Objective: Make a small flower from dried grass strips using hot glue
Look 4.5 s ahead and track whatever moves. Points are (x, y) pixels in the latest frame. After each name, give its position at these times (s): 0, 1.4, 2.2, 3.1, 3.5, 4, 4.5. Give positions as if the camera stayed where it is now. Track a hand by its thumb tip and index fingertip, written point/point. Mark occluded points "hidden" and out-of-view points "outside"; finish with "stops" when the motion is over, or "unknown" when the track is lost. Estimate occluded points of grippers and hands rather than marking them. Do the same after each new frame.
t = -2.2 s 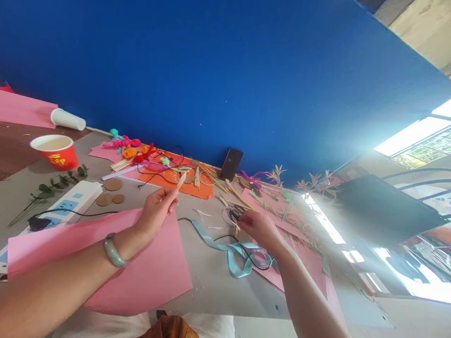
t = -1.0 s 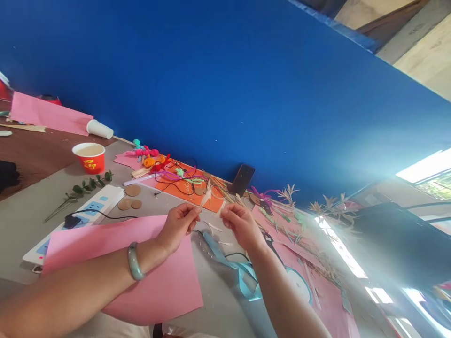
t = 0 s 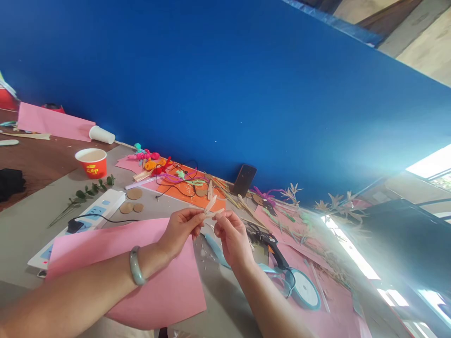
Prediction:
dried grass flower on a thin stem: (209, 207) (209, 205) (211, 207) (216, 215) (211, 210) stops
left hand: (205, 214)/(207, 215) (204, 214)/(205, 219) (206, 216)/(207, 221) (211, 223)/(211, 228) (207, 217)/(206, 223) stops
right hand: (218, 213)/(221, 218) (222, 212)/(224, 217) (221, 219)/(226, 222) (217, 219)/(219, 224) (213, 222)/(211, 219) (211, 217)/(211, 222) (212, 215)/(212, 224)

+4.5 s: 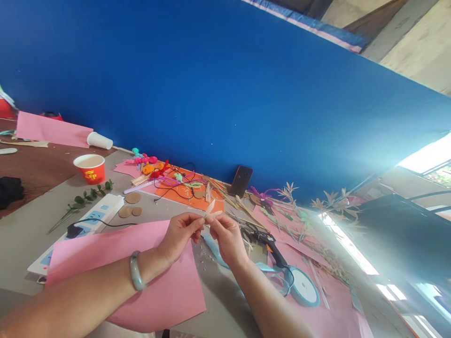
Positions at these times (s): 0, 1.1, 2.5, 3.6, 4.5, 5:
dried grass petal strip: (215, 214) (213, 210) (211, 206) (216, 212) (215, 212) (212, 208)
right hand: (209, 216)/(210, 225) (205, 224)/(208, 222) (194, 233)/(195, 238) (210, 219)/(211, 224) (210, 220)/(211, 226) (257, 226)/(260, 226)

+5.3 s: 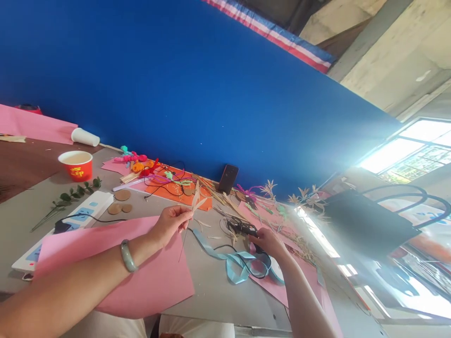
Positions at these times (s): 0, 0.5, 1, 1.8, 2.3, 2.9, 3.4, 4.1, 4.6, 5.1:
black hot glue gun: (249, 231) (258, 222) (236, 224) (214, 221) (211, 219) (212, 219) (210, 220) (211, 220) (212, 217) (215, 218)
right hand: (250, 237)/(257, 240) (254, 233)/(258, 234) (231, 236)/(230, 240) (216, 232)/(228, 248) (216, 230)/(227, 245) stops

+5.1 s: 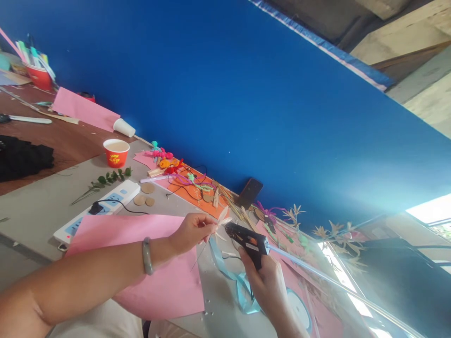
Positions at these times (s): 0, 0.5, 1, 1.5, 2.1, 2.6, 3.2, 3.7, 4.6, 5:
black hot glue gun: (249, 240) (247, 240) (246, 241) (247, 240) (247, 238) (247, 238) (248, 240) (245, 241) (252, 247) (261, 250)
right hand: (241, 250)/(248, 267) (239, 251)/(252, 271) (238, 250)/(251, 271) (239, 249)/(252, 272) (240, 246)/(248, 263) (240, 247)/(250, 265) (240, 248)/(251, 268) (239, 250)/(248, 268) (252, 246)/(258, 254) (224, 236)/(218, 230)

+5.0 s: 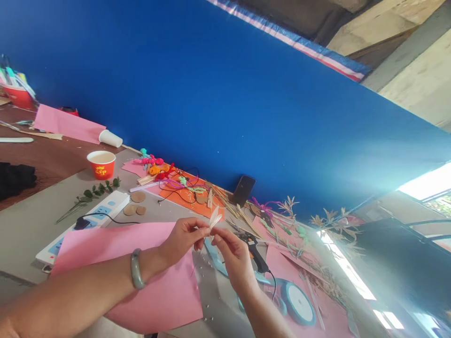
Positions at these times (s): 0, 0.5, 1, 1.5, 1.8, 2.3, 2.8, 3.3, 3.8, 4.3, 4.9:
left hand: (211, 229)/(210, 235) (212, 228)/(210, 233) (212, 231)/(209, 236) (212, 232)/(208, 237) (211, 232)/(208, 237) (211, 230)/(207, 237) (208, 229)/(204, 234) (203, 230)/(202, 235) (201, 229)/(200, 235) (201, 227)/(200, 235) (206, 223)/(204, 228)
right hand: (215, 236)/(210, 231) (216, 231)/(211, 230) (216, 229)/(213, 235) (216, 229)/(215, 237) (216, 229)/(215, 236) (213, 228)/(211, 235) (213, 232)/(208, 230) (208, 234)/(205, 228) (206, 236)/(204, 228) (205, 238)/(203, 227) (210, 235)/(211, 226)

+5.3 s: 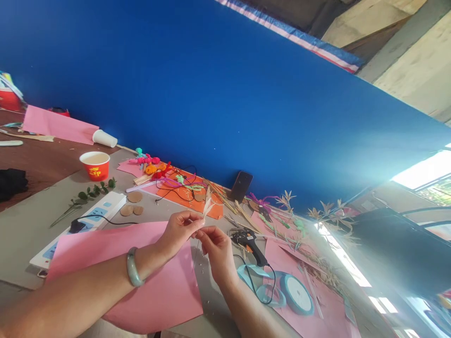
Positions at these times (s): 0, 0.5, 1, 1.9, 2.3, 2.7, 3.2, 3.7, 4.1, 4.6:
dried grass flower on a thin stem: (206, 210) (210, 211) (205, 213) (204, 214) (204, 214) (207, 212) (204, 209) (188, 190) (194, 198) (187, 189)
left hand: (205, 220)/(203, 223) (204, 218)/(205, 216) (206, 222)/(202, 228) (206, 223)/(198, 231) (206, 223)/(199, 231) (207, 225)/(206, 225) (205, 219)/(201, 222) (192, 197)/(188, 200) (197, 206)/(193, 209) (190, 199)/(187, 203)
right hand: (198, 230)/(197, 234) (204, 230)/(204, 235) (203, 234)/(202, 237) (203, 236)/(202, 240) (204, 235)/(203, 239) (206, 233)/(204, 237) (206, 231)/(203, 230) (227, 230)/(222, 229) (224, 235)/(220, 236) unknown

